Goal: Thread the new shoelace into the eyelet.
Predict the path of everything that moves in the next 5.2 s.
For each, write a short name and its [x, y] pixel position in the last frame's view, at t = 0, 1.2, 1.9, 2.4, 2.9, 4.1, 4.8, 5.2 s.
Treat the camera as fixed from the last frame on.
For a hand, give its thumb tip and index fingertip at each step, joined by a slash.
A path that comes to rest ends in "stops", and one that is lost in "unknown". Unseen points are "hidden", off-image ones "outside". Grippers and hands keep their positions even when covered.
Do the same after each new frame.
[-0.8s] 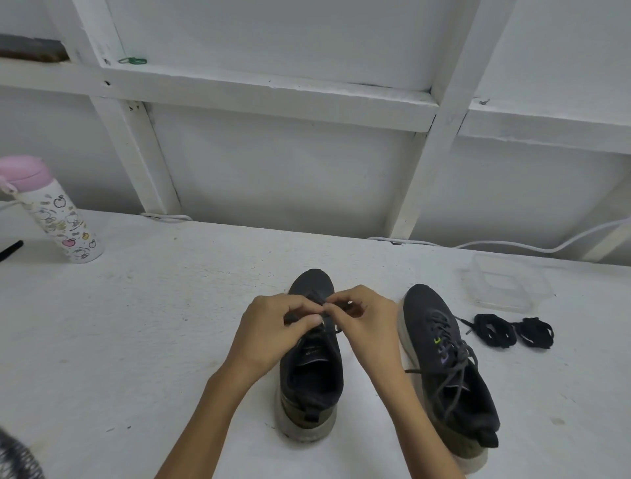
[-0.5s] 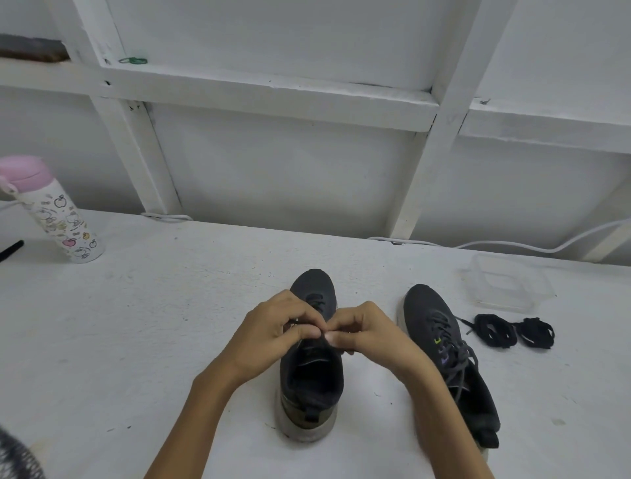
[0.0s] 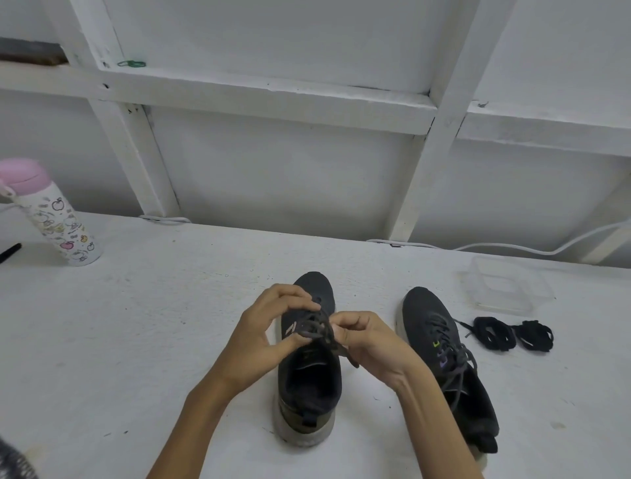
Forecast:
dark gray left sneaker: [309, 362] [309, 362] [309, 362] [309, 359] [310, 359] [325, 352] [323, 268] [320, 262]
dark gray right sneaker: [450, 369] [450, 369] [450, 369] [450, 369] [433, 371] hidden [372, 267] [369, 263]
gray shoelace: [320, 330] [310, 334] [330, 244] stops
left hand: [312, 332]/[317, 308] [242, 341]/[236, 343] [287, 302]/[282, 293] [304, 326]/[291, 296] [304, 325]/[289, 298] [350, 452]/[300, 338] [335, 322]/[316, 257] [332, 308]/[316, 251]
right hand: [324, 332]/[313, 333] [375, 338]/[373, 341] [325, 316]/[324, 299] [419, 329]/[420, 293] [431, 377]/[440, 332] unknown

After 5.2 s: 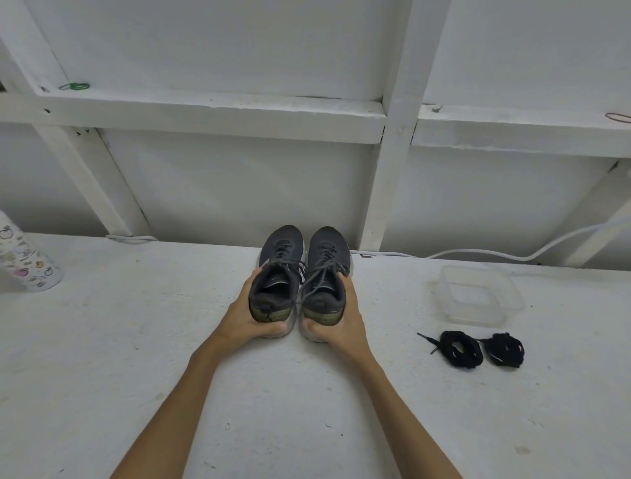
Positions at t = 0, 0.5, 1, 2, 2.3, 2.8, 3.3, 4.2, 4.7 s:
clear plastic container: [477, 295] [477, 295] [477, 295] [418, 271] [396, 262] [386, 263] stops
coiled black shoelace: [460, 349] [460, 349] [460, 349] [460, 349] [460, 349] [460, 349] [460, 349] [390, 320] [369, 302]
coiled black shoelace: [504, 350] [504, 350] [504, 350] [504, 350] [504, 350] [504, 350] [504, 350] [465, 331] [400, 303]
left hand: [288, 328]/[272, 269] [290, 324]/[261, 280] [268, 346]/[243, 314] [265, 346]/[243, 313] [265, 347]/[243, 315] [265, 348]/[243, 316] [315, 373]/[322, 358] [404, 336]/[404, 323] [381, 326]/[380, 301]
right hand: [308, 323]/[333, 271] [302, 321]/[338, 271] [334, 347]/[347, 312] [409, 284]/[422, 281] [387, 272]/[401, 271] [376, 270]/[393, 264] [487, 353]/[493, 322] [453, 336]/[451, 323] [393, 310]/[390, 294]

